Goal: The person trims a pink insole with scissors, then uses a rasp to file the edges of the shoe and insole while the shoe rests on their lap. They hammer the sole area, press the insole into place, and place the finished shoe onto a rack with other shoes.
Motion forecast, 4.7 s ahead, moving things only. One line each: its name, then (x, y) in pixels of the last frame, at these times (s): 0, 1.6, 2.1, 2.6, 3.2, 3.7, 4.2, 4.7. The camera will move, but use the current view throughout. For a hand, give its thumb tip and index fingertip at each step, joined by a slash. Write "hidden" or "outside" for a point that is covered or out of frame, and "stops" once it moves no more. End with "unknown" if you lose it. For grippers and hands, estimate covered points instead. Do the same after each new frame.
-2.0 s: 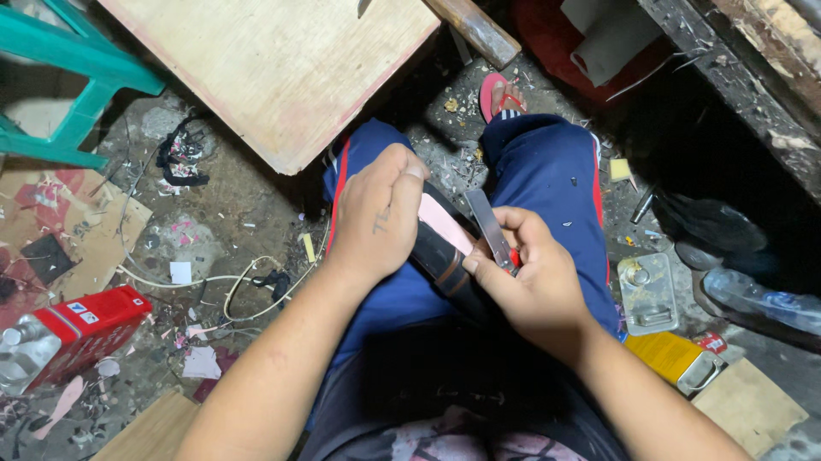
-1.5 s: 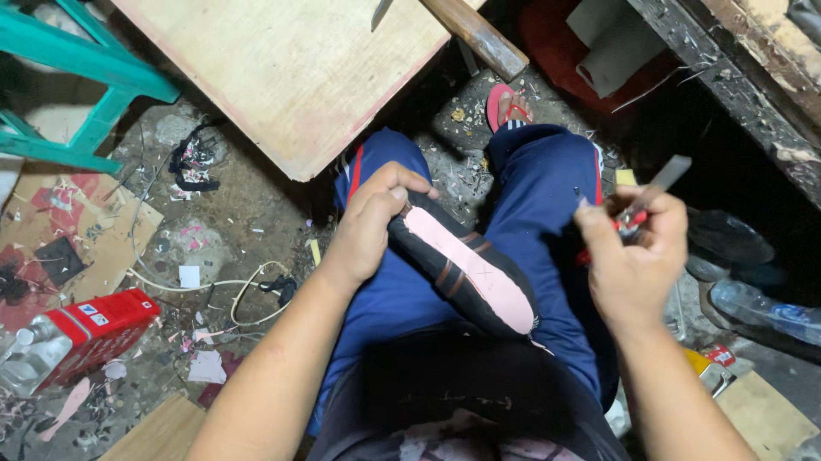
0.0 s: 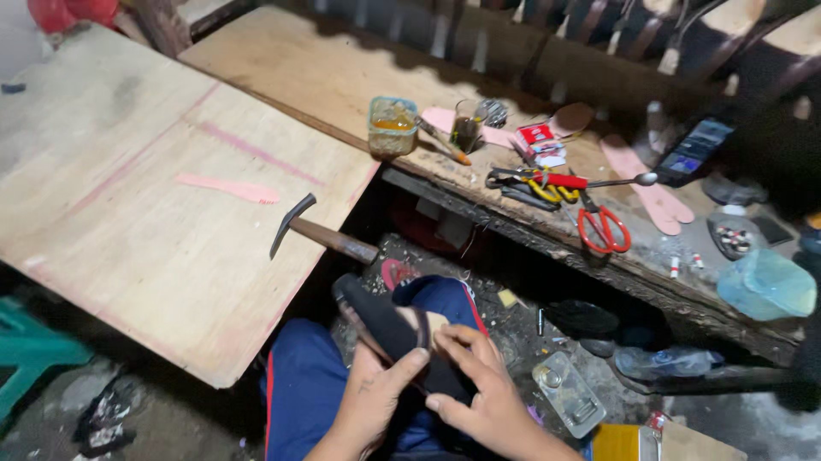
black shoe with brown strap: hidden hidden hidden outside (391, 315) (379, 344) (361, 348) (368, 331)
pink insole piece: (231, 190) (231, 190) (231, 190) (231, 190) (231, 190) (231, 190) (226, 186) (381, 288)

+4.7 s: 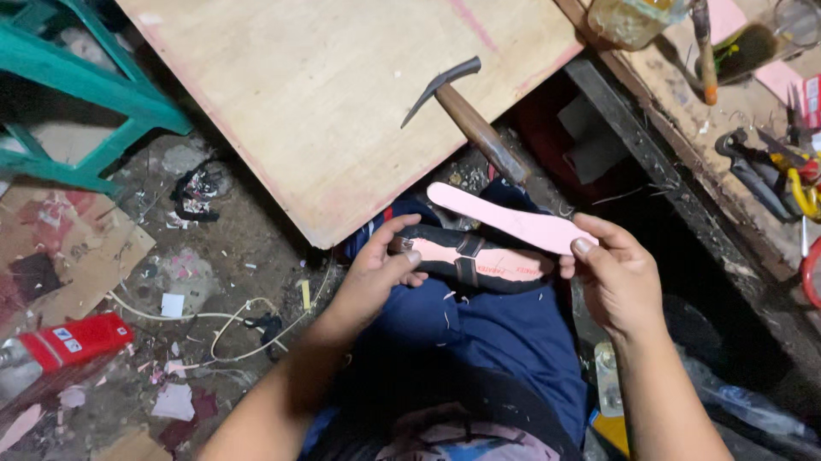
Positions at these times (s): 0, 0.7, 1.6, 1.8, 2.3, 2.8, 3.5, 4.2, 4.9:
wooden-handled cobbler hammer: (470, 120) (470, 120) (470, 120) (470, 120) (470, 120) (470, 120) (470, 120) (465, 117) (513, 278)
pink insole piece: (511, 222) (488, 267) (484, 269) (483, 266) (478, 263) (476, 263) (463, 268) (479, 263) (486, 255)
left hand: (412, 255)/(417, 221) (399, 243)/(417, 225) (420, 256)/(418, 226) (418, 251)/(419, 224) (414, 248)/(415, 222) (414, 251)/(415, 225) (443, 274)/(414, 233) (422, 252)/(418, 221) (429, 239)/(424, 217)
right hand: (580, 244)/(576, 220) (552, 274)/(545, 258) (546, 273)/(542, 258) (559, 268)/(561, 262) (549, 267)/(554, 264) (544, 267)/(554, 265) (467, 281)/(488, 233) (465, 158)/(495, 118) (516, 325)/(530, 309)

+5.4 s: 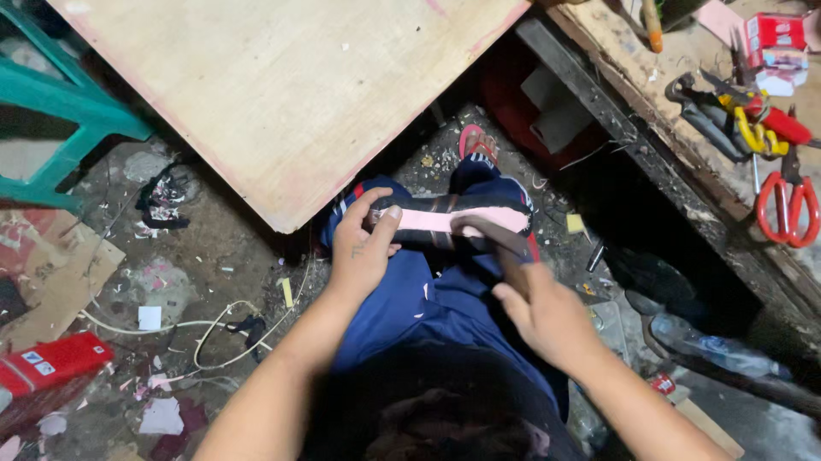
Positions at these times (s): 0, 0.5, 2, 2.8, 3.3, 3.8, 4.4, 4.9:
black shoe with brown strap: (449, 222) (447, 227) (464, 226) (461, 226) (461, 224) (471, 249) (413, 257) (400, 264)
red-handled utility knife: (762, 113) (762, 113) (762, 113) (762, 113) (762, 113) (762, 113) (767, 112) (792, 91)
wooden-handled cobbler hammer: (509, 260) (491, 246) (580, 251) (533, 269) (490, 261) (453, 98) (434, 84) (434, 84)
pink insole piece: (454, 222) (452, 227) (464, 224) (461, 224) (458, 222) (487, 263) (417, 266) (408, 277)
left hand: (398, 212)/(394, 193) (394, 217)/(392, 198) (421, 256)/(427, 209) (418, 251)/(427, 209) (420, 249)/(425, 209) (474, 275)/(471, 219) (415, 246)/(430, 218) (372, 223)/(407, 198)
right hand: (513, 288)/(531, 271) (475, 285)/(488, 268) (570, 281)/(574, 265) (523, 305)/(540, 290) (491, 285)/(506, 261) (465, 142)/(472, 93) (786, 106)/(799, 77) (782, 88)/(793, 66)

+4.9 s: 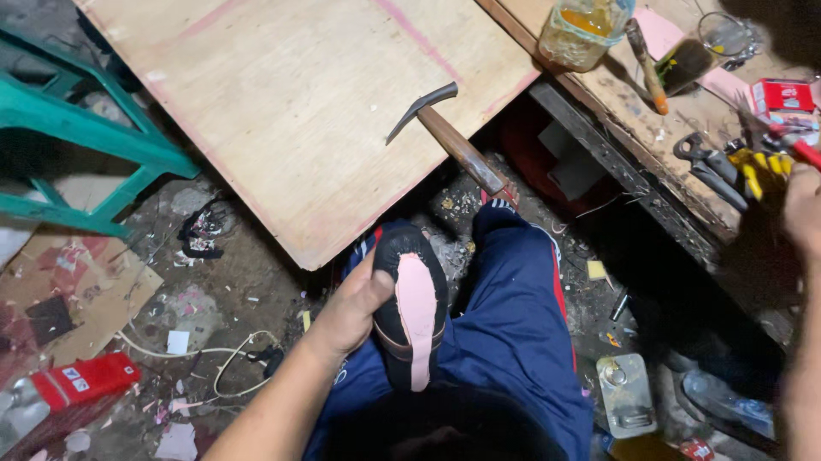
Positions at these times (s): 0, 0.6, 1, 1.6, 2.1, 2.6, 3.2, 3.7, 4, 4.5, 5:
black shoe with brown strap: (410, 305) (411, 316) (413, 314) (414, 314) (419, 316) (428, 315) (388, 279) (354, 269) (354, 268) (359, 267) (361, 266)
red-handled utility knife: (803, 151) (504, 259) (468, 269) (460, 267) (465, 278) (471, 281) (465, 296) (395, 311) (402, 320) (398, 306) (396, 301)
pink insole piece: (417, 318) (416, 328) (417, 326) (418, 325) (423, 330) (434, 330) (403, 285) (370, 260) (371, 262) (376, 261) (379, 260)
left hand: (385, 266)/(420, 243) (373, 227)/(437, 252) (383, 223)/(437, 246) (382, 222)/(439, 243) (400, 236)/(454, 251) (413, 239)/(467, 252) (323, 228)/(383, 220) (321, 282)/(318, 218) (320, 283)/(320, 223) (337, 279)/(328, 228) (341, 273)/(333, 231)
right hand: (791, 149)/(801, 128) (516, 293)/(491, 264) (477, 288)/(465, 268) (463, 284)/(459, 268) (470, 300)/(466, 270) (476, 310)/(474, 276) (470, 336)/(462, 280) (410, 340)/(396, 295) (417, 344)/(401, 300) (408, 325)/(393, 283) (408, 322)/(392, 281)

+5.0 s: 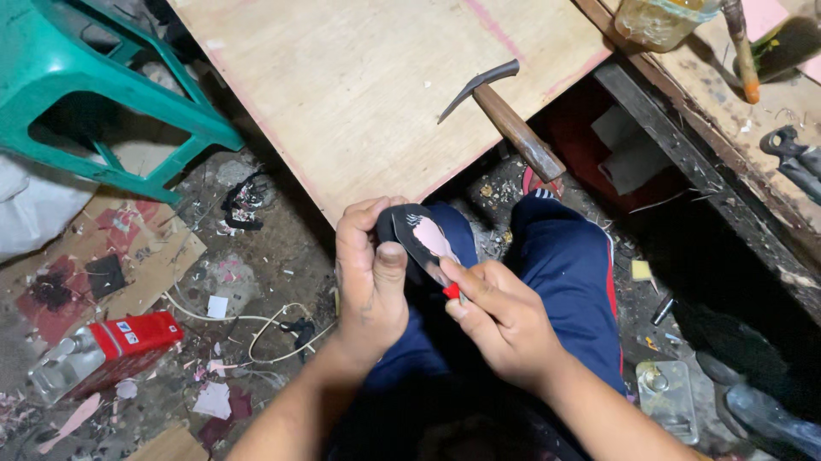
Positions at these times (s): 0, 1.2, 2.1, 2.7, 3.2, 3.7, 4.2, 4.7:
black shoe with brown strap: (416, 246) (426, 254) (418, 254) (444, 249) (446, 258) (451, 300) stops
red-handled utility knife: (445, 284) (499, 224) (479, 326) (525, 261) (527, 252) (522, 260) (518, 256) (523, 241)
pink insole piece: (434, 241) (444, 258) (437, 252) (449, 258) (459, 262) (457, 316) (453, 314) (451, 313)
left hand: (396, 251)/(388, 208) (409, 268)/(413, 217) (402, 270)/(389, 212) (429, 256)/(440, 199) (427, 236)/(453, 206) (434, 201)/(483, 225) (426, 204)/(477, 219) (425, 205)/(465, 220)
right hand: (454, 307)/(442, 264) (459, 251)/(467, 220) (491, 349)/(469, 308) (474, 277)/(505, 252) (496, 270)/(516, 254) (536, 275)/(516, 249) (529, 272)/(517, 245) (531, 257)/(518, 227)

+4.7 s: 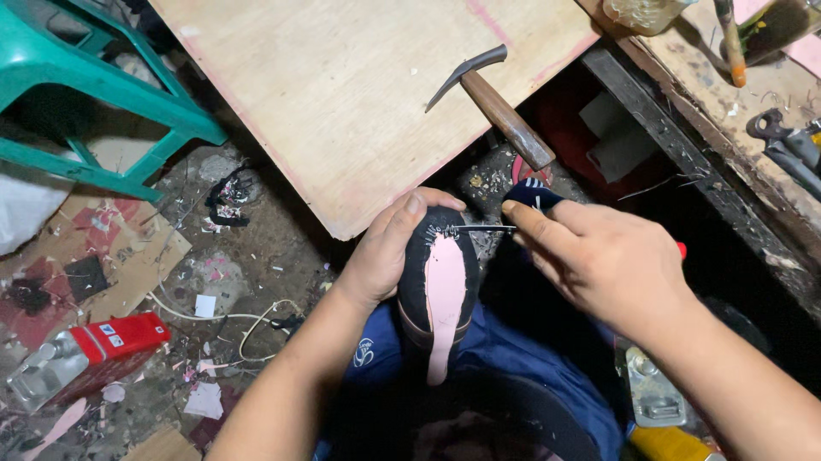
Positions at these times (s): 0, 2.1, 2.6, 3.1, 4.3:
black shoe with brown strap: (439, 289) (374, 238) (362, 238) (358, 244) (364, 238)
red-handled utility knife: (516, 229) hidden (454, 280) (447, 278) (455, 279)
pink insole piece: (444, 305) (383, 234) (368, 234) (366, 239) (374, 235)
left hand: (415, 196)/(456, 209) (343, 206)/(334, 185) (329, 215)/(313, 184) (327, 224)/(308, 202) (338, 217)/(323, 188)
right hand: (524, 245)/(511, 216) (754, 207)/(749, 192) (478, 309)/(469, 272) (468, 309)/(458, 272) (470, 303)/(462, 270)

